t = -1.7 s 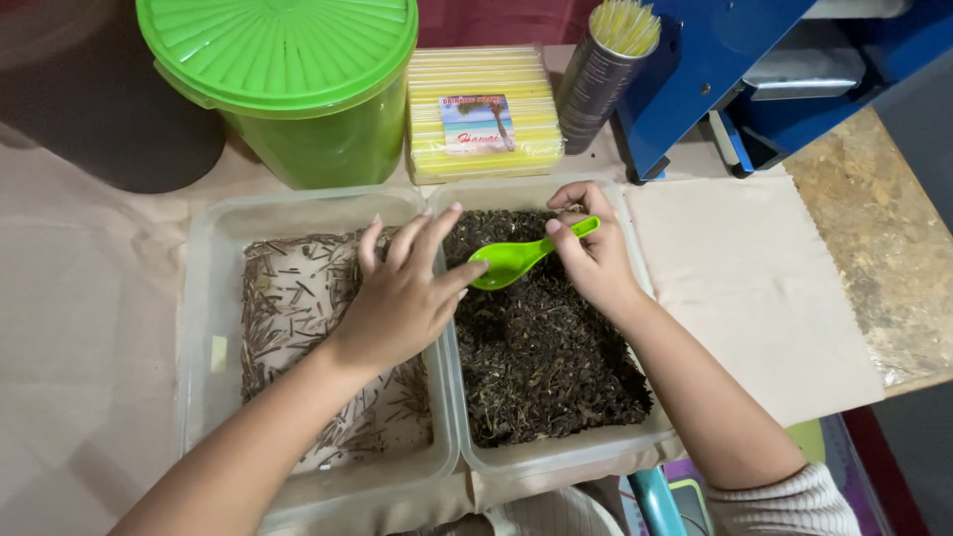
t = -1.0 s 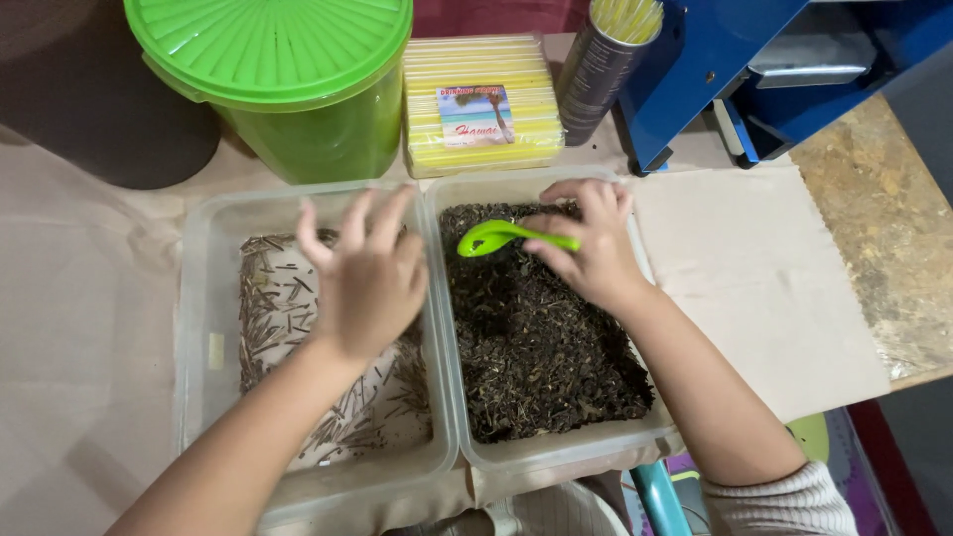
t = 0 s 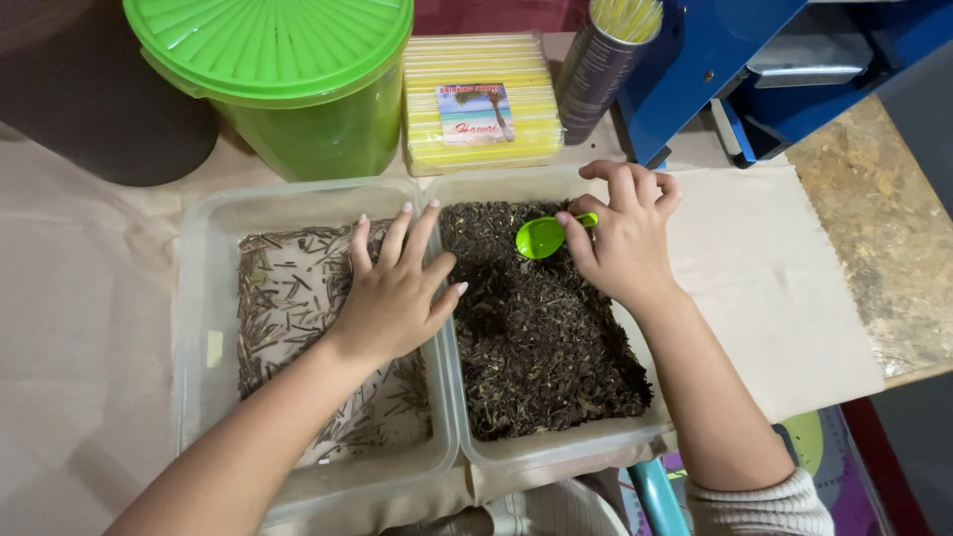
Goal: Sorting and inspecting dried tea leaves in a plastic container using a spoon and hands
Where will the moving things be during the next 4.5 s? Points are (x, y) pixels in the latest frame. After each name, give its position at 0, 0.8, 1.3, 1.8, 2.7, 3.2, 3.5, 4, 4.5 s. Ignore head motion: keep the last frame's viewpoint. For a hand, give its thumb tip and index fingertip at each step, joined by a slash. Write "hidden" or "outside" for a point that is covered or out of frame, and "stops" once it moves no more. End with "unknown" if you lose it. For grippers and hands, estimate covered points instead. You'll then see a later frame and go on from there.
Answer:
green plastic spoon: (551, 232) (556, 236) (551, 238) (548, 240) (539, 242) (538, 237) (535, 241) (525, 257) (522, 263)
left hand: (461, 289)/(445, 272) (460, 287)/(446, 270) (461, 287)/(448, 271) (462, 289)/(447, 272) (462, 288)/(448, 267) (460, 288)/(447, 267) (459, 286)/(496, 260) (471, 303)/(485, 288) (469, 304)/(473, 299)
right hand: (559, 210)/(581, 223) (569, 211)/(585, 218) (565, 210)/(577, 218) (562, 213)/(582, 229) (553, 219)/(568, 225) (557, 208)/(565, 219) (557, 207)/(555, 218) (545, 218)/(537, 233) (538, 224)/(533, 246)

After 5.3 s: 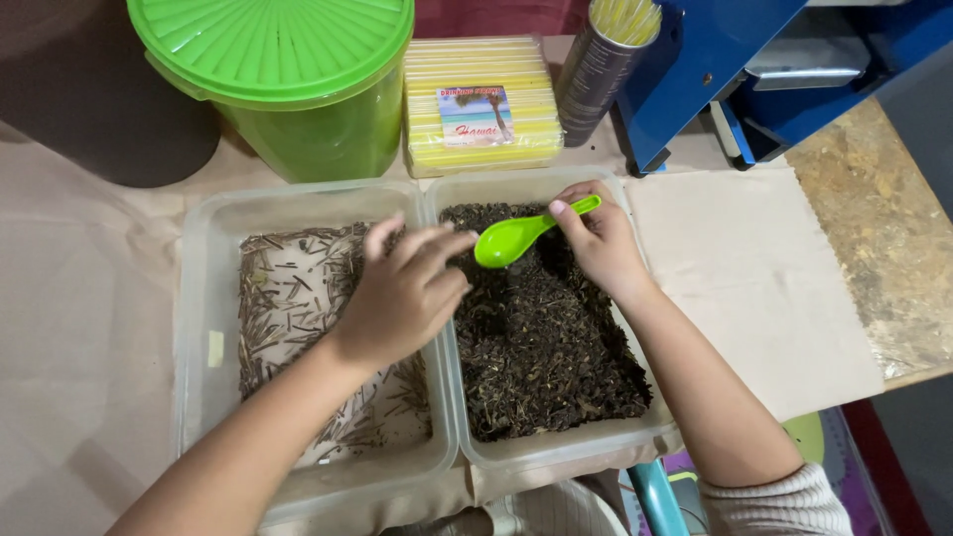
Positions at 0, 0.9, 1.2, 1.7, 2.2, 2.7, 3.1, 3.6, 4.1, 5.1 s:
green plastic spoon: (530, 229) (522, 216) (527, 219) (534, 218) (521, 215) (536, 227) (528, 254) stops
left hand: (461, 282)/(459, 287) (443, 270)/(441, 249) (443, 271)/(443, 253) (458, 283)/(453, 261) (458, 282)/(453, 261) (459, 282)/(456, 262) (473, 296)/(485, 279) (481, 312)/(490, 292) (492, 322)/(486, 298) (474, 292)/(470, 294)
right hand: (557, 204)/(556, 214) (530, 219)/(544, 213) (546, 214)/(554, 214) (550, 208)/(556, 207) (529, 222)/(539, 210) (560, 197)/(560, 206) (547, 215)/(535, 231) stops

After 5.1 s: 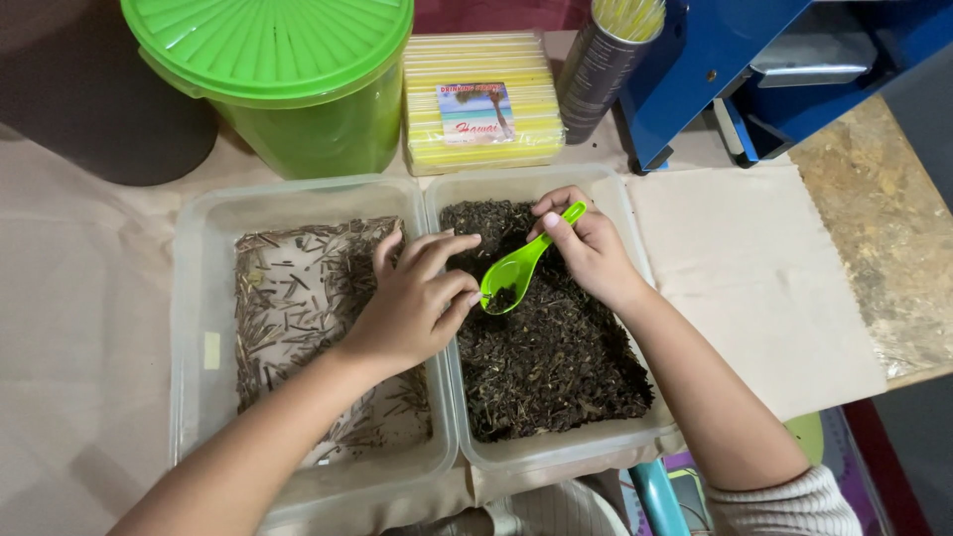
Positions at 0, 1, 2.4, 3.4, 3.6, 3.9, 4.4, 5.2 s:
green plastic spoon: (526, 259) (549, 221) (532, 229) (593, 257) (579, 286) (596, 271) (579, 301) (560, 285)
left hand: (474, 292)/(470, 294) (464, 261)/(463, 268) (475, 278)/(460, 280) (455, 281)/(448, 256) (456, 282)/(448, 257) (456, 283)/(447, 257) (457, 282)/(447, 257) (495, 325)/(519, 292)
right hand: (548, 216)/(532, 234) (583, 182)/(568, 198) (552, 209)/(547, 211) (595, 265)/(609, 265) (585, 302)/(603, 294) (600, 281)/(620, 263) (573, 323)/(585, 300) (575, 249)/(576, 266)

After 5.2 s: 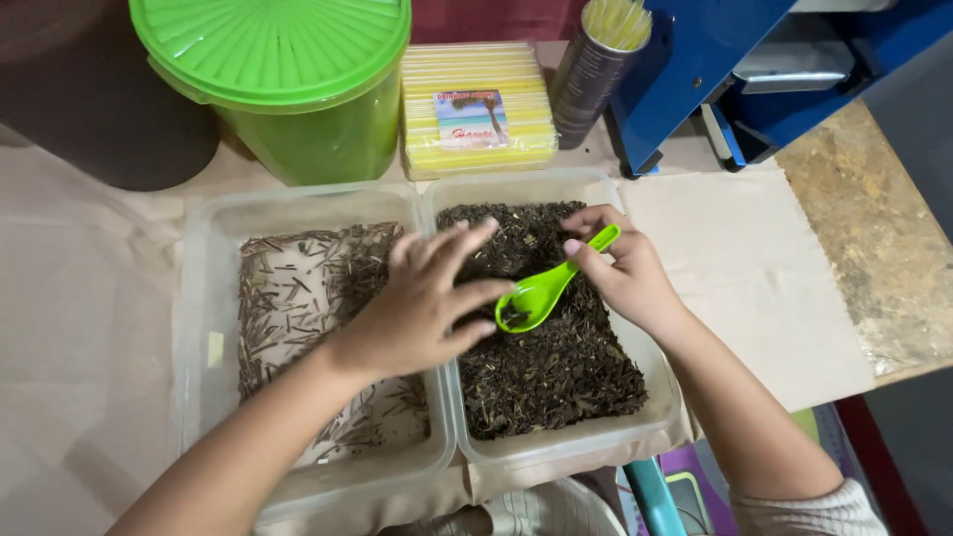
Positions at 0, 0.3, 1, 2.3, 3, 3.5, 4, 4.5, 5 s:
green plastic spoon: (552, 281) (542, 283) (550, 281) (536, 329) (560, 312) (605, 357) (534, 309) (613, 328) (588, 282)
left hand: (489, 319)/(512, 286) (490, 339)/(501, 325) (489, 329)/(490, 327) (507, 338)/(471, 326) (415, 300)/(411, 300) (475, 341)/(457, 273) (475, 348)/(453, 272) (476, 350)/(446, 252) (473, 352)/(446, 253)
right hand: (566, 246)/(567, 262) (552, 249)/(553, 261) (558, 285)/(568, 275) (544, 327)/(571, 318) (569, 315)/(577, 306) (582, 343)/(624, 349) (502, 295)/(531, 293) (580, 285)/(613, 309) (564, 261)/(599, 255)

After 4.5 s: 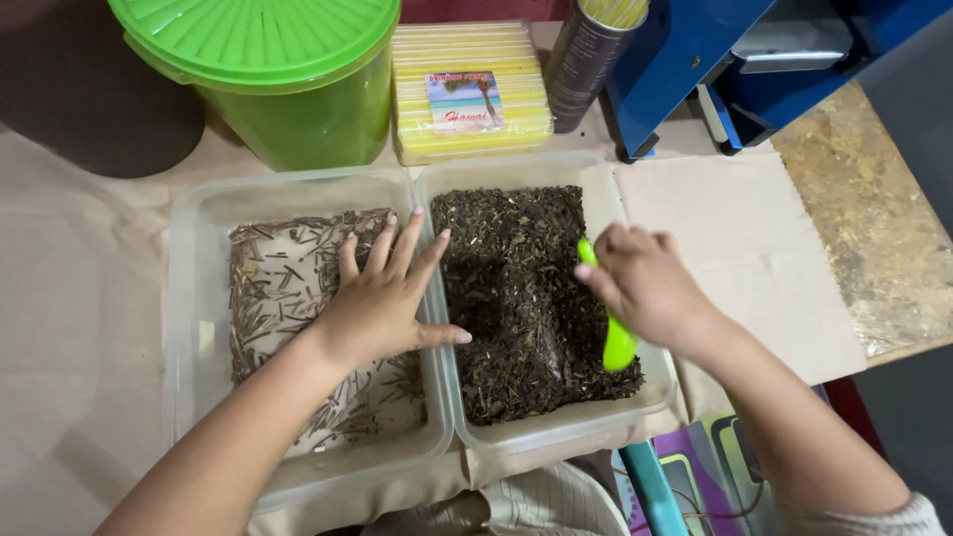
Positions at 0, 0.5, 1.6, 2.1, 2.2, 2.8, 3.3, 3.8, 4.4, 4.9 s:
green plastic spoon: (612, 316) (587, 269) (570, 223) (569, 256) (570, 257) (546, 251) (551, 238) (510, 245) stops
left hand: (474, 338)/(442, 240) (471, 340)/(442, 241) (471, 339)/(443, 240) (473, 339)/(442, 241) (472, 339)/(443, 240) (472, 339)/(443, 241) (479, 336)/(446, 248) (473, 310)/(481, 289) stops
right hand: (579, 272)/(611, 297) (563, 248)/(598, 242) (607, 183)/(570, 188) (577, 259)/(585, 250) (581, 259)/(590, 250) (561, 240)/(569, 243) (571, 216)/(574, 223) (521, 214)/(522, 223) stops

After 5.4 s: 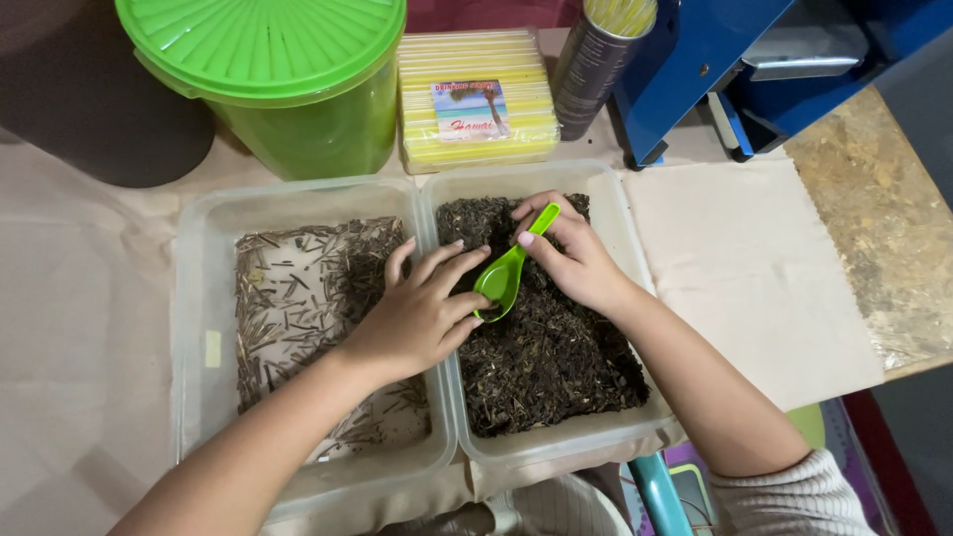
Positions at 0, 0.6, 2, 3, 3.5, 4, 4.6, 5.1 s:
green plastic spoon: (512, 262) (510, 265) (511, 238) (543, 243) (528, 258) stops
left hand: (476, 317)/(482, 305) (474, 318)/(475, 319) (472, 305)/(466, 308) (430, 262)/(428, 239) (449, 289)/(441, 260) (448, 288)/(444, 266) (472, 308)/(478, 291) (479, 316)/(479, 313)
right hand: (522, 235)/(517, 241) (518, 239)/(513, 246) (517, 239)/(518, 236) (554, 224)/(569, 236) (533, 249)/(549, 253) (527, 256)/(541, 258) (537, 233)/(542, 241) (531, 237)/(534, 245)

